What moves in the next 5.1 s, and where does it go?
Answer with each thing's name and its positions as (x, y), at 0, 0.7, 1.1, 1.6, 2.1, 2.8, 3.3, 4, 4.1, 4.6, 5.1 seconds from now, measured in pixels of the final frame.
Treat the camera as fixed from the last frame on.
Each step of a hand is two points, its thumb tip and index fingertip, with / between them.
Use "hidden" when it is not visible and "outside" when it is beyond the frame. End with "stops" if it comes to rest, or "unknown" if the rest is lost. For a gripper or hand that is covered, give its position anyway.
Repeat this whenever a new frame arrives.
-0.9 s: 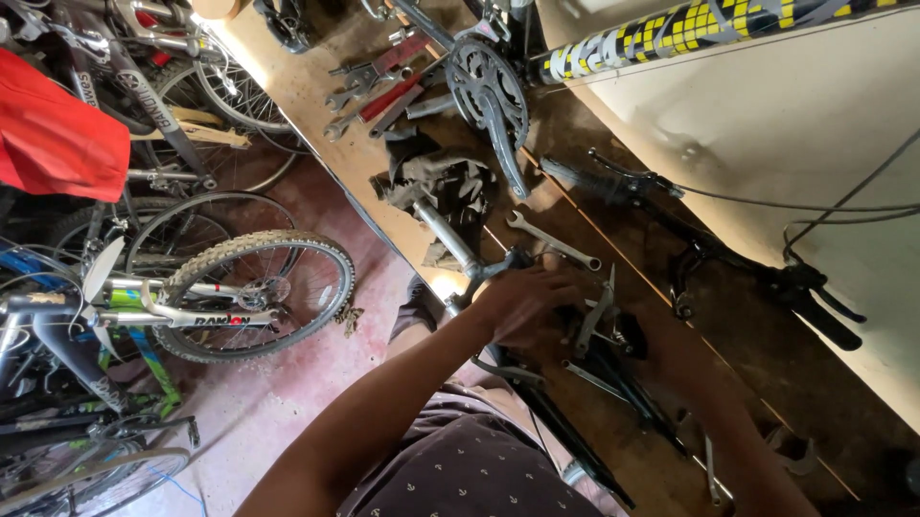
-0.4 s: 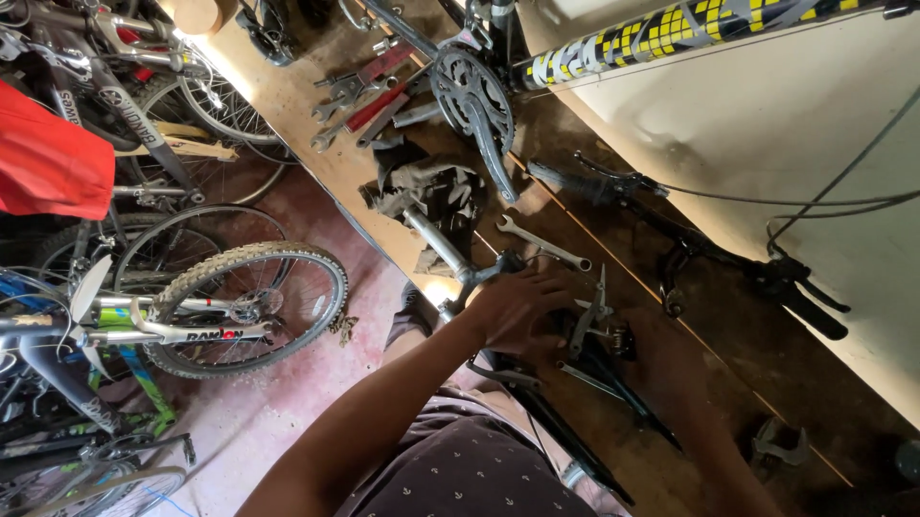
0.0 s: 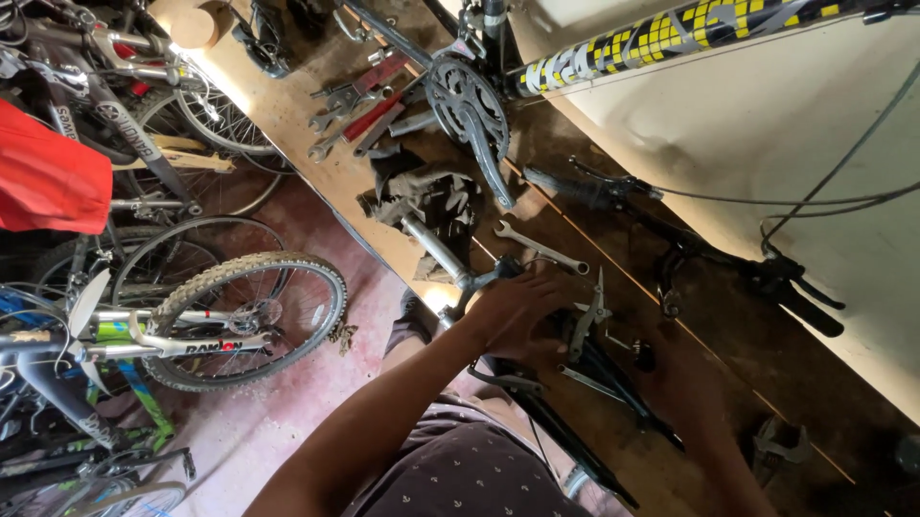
folding hex key multi-tool: (641, 353) (657, 341) (666, 334) stops
left hand: (565, 352)/(584, 296) (562, 352)/(583, 295) (562, 348)/(585, 298) (561, 350)/(582, 297) (560, 352)/(577, 303) (552, 333)/(555, 304) (548, 309)/(554, 301) (551, 309)/(555, 301) (548, 308)/(555, 301) (549, 305)/(552, 299) (547, 304)/(563, 292)
right hand: (617, 355)/(625, 322) (599, 332)/(603, 331) (597, 332)/(609, 326) (591, 343)/(593, 329) (588, 334)/(592, 321) (551, 327)/(591, 323) (559, 328)/(581, 325) (561, 327)/(590, 323) (559, 332)/(580, 325) (567, 335)/(592, 320) (583, 333)/(598, 332)

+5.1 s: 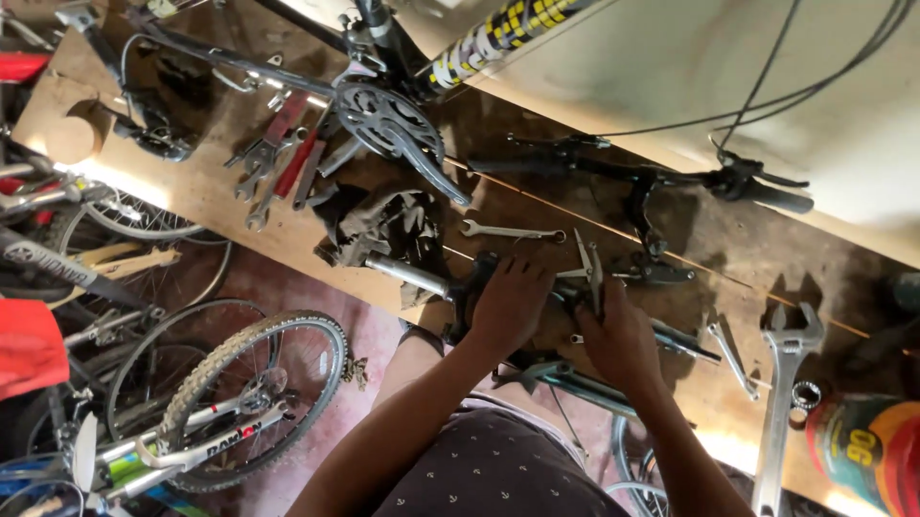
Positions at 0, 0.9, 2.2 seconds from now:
black bicycle fork with silver steerer tube: (539, 325) (549, 341) (534, 330)
left hand: (539, 290)/(551, 273) (556, 347)/(559, 322) (545, 384)/(557, 345)
right hand: (584, 305)/(597, 299) (649, 300)/(654, 273) (570, 382)/(569, 360)

